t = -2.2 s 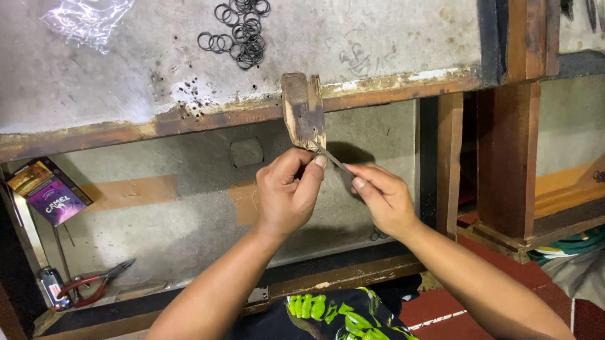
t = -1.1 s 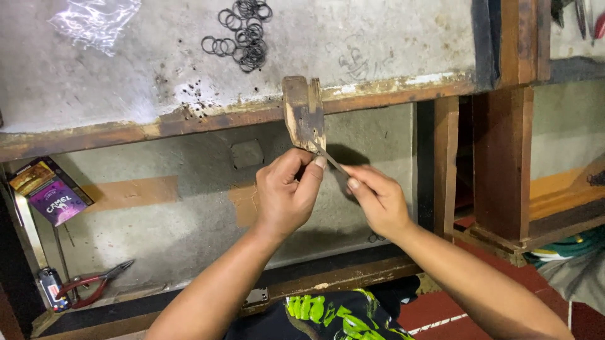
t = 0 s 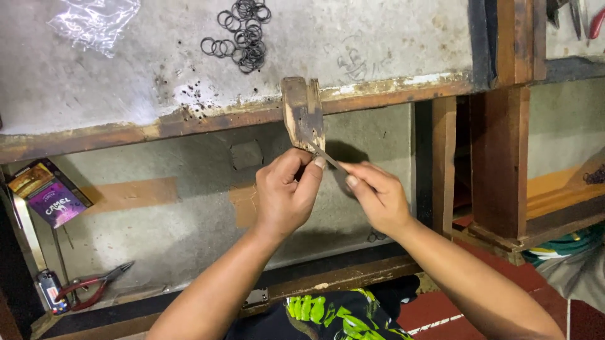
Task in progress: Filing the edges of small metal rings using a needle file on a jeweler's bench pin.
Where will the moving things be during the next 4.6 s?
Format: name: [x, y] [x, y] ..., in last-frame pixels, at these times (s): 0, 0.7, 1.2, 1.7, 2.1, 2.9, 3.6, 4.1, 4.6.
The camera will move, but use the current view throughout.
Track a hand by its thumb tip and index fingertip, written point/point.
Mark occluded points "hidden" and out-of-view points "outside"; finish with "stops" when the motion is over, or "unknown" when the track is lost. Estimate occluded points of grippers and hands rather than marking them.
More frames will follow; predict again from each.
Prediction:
steel needle file: [337, 164] [336, 164] [340, 167] [371, 162] [359, 151] [367, 171] [346, 132] [336, 135] [328, 141]
small dark metal ring: [318, 153] [318, 153] [319, 153] [319, 154] [342, 185] [346, 196] [324, 159] stops
left hand: [317, 159]/[315, 174] [317, 157]/[316, 174] [319, 157]/[316, 172] [320, 157]/[322, 175] [341, 191]/[341, 200] [338, 196]/[349, 199] [316, 160]/[322, 165] [317, 154]/[323, 149] [321, 163]/[322, 161]
right hand: [347, 174]/[336, 163] [342, 170]/[331, 158] [348, 175]/[338, 164] [375, 174]/[364, 159] [351, 183]/[340, 165] [347, 190]/[343, 185] [329, 159]/[322, 154] [339, 156]/[324, 145] [333, 158]/[327, 158]

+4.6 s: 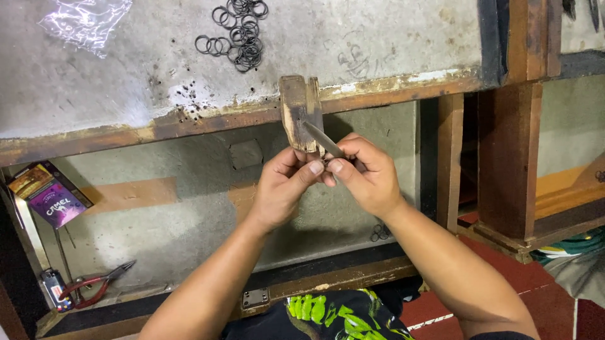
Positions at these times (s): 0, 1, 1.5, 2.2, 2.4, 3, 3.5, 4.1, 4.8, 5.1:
steel needle file: [327, 144] [328, 141] [311, 149] [335, 148] [332, 150] [331, 143] [348, 136] [325, 182] [335, 228] [333, 233]
small dark metal ring: [324, 162] [322, 156] [322, 156] [323, 156] [323, 156] [323, 154] [324, 156] [329, 175] [334, 187] [334, 186]
left hand: [320, 165]/[322, 163] [319, 155]/[321, 148] [316, 157]/[320, 147] [317, 159]/[323, 147] [316, 159]/[323, 146] [317, 158]/[323, 144] [316, 156]/[323, 147] [323, 172]/[324, 171] [330, 178]/[331, 185] [328, 179]/[329, 186]
right hand: [332, 161]/[326, 160] [344, 150]/[330, 152] [338, 144]/[332, 148] [359, 143]/[353, 150] [358, 144]/[353, 151] [354, 139]/[347, 145] [352, 152]/[355, 140] [326, 176]/[332, 171] [330, 182]/[339, 187] [331, 183]/[341, 189]

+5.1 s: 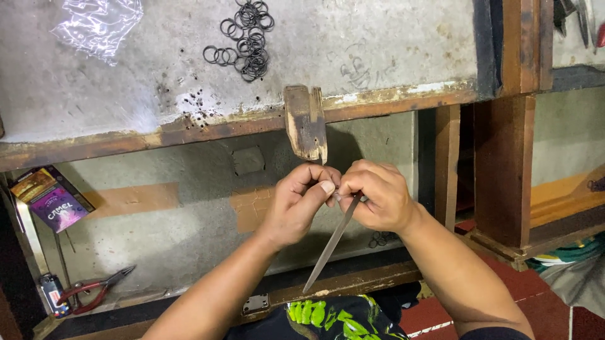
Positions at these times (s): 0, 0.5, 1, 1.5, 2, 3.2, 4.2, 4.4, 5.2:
steel needle file: [335, 238] [335, 240] [343, 160] [320, 156] [338, 147] [330, 159] [316, 156] [326, 157] [317, 157]
small dark metal ring: [337, 192] [337, 193] [321, 168] [323, 164] stops
left hand: [331, 185]/[331, 192] [330, 183]/[331, 187] [314, 170]/[319, 173] [316, 164]/[320, 163] [319, 164]/[324, 161] stops
right hand: [333, 188]/[343, 194] [332, 189]/[341, 196] [342, 171]/[341, 161] [338, 161]/[338, 158] [352, 159]/[347, 152] [356, 156]/[351, 153] [345, 155]/[341, 151] [352, 156]/[350, 153] [345, 157]/[343, 153]

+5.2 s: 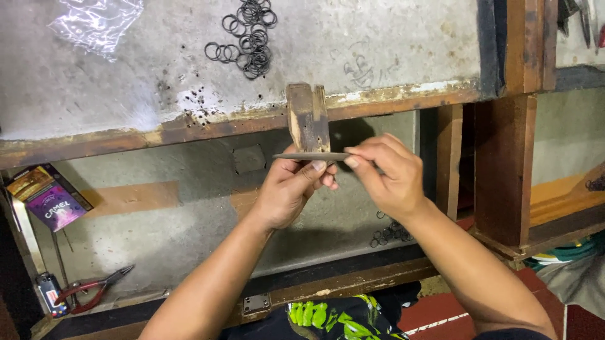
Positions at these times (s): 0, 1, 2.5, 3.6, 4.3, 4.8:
steel needle file: [320, 157] [322, 156] [335, 149] [395, 198] [387, 189] [374, 183]
small dark metal ring: [328, 163] [329, 162] [329, 163] [351, 207] [354, 206] [349, 207]
left hand: [323, 164]/[326, 157] [324, 162]/[325, 157] [322, 161]/[323, 156] [341, 207]/[348, 200] [350, 212]/[354, 202] [343, 213]/[347, 208]
right hand: [348, 157]/[346, 153] [349, 154]/[347, 149] [332, 161]/[333, 149] [354, 200]/[354, 197] [353, 197]/[351, 195] [350, 196]/[348, 194]

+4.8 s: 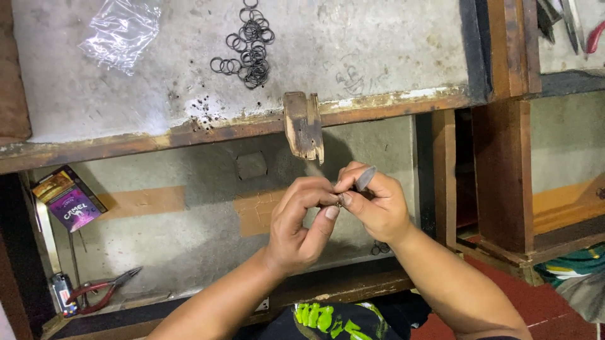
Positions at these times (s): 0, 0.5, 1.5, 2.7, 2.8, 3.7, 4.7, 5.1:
steel needle file: [364, 179] [367, 184] [357, 171] [353, 189] [351, 190] [353, 185] [371, 147] [321, 121]
small dark metal ring: [339, 201] [341, 203] [334, 187] [323, 165] stops
left hand: [332, 204]/[336, 199] [331, 206]/[335, 202] [327, 194]/[329, 189] [324, 174]/[325, 179] [323, 173]/[325, 178] [323, 171]/[328, 179] [323, 169]/[329, 174] [323, 169]/[325, 178]
right hand: [342, 192]/[340, 190] [344, 197]/[344, 193] [337, 190]/[339, 190] [372, 218]/[371, 198] [371, 218]/[369, 199] [377, 211]/[370, 195] [367, 186]/[364, 169] [333, 165]/[327, 166]

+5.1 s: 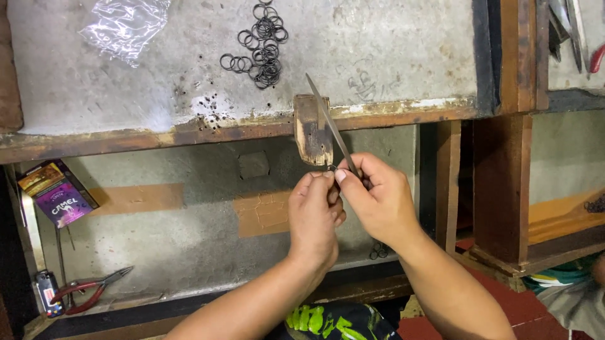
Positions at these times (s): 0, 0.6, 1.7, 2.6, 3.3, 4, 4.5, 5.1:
steel needle file: [333, 127] [337, 126] [355, 198] [358, 195] [363, 197] [353, 189] [354, 192] [349, 190]
small dark metal ring: [332, 169] [329, 170] [307, 177] [321, 182] [331, 175] [332, 169] stops
left hand: [330, 175]/[332, 185] [333, 176]/[331, 176] [305, 176]/[297, 179] [320, 181]/[309, 188] [329, 179]/[323, 187] [327, 173]/[326, 184] [335, 174]/[330, 176] [327, 173]/[329, 175]
right hand: [342, 172]/[336, 173] [342, 172]/[336, 173] [368, 237]/[366, 210] [375, 235]/[377, 207] [378, 237]/[377, 212] [377, 223]/[374, 203] [377, 224]/[374, 206] [374, 226]/[373, 207]

